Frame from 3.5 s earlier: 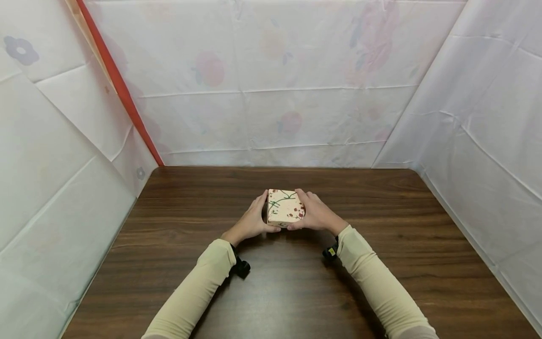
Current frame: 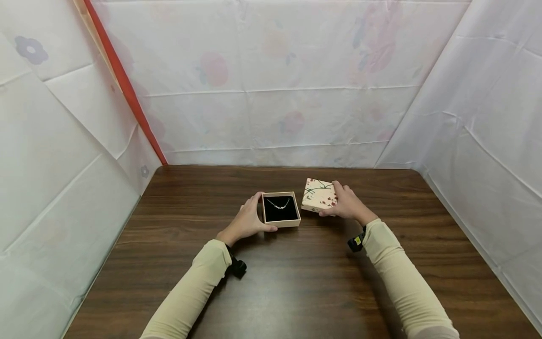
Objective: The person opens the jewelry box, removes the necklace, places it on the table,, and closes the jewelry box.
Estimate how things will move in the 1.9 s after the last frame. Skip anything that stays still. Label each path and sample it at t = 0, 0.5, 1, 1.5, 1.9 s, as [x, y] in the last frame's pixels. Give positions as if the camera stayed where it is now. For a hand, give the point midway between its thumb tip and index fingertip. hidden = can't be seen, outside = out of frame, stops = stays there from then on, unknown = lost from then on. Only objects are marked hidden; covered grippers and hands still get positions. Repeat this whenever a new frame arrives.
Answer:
right hand: [319, 197] [324, 203] [325, 206] [322, 197] [315, 191]

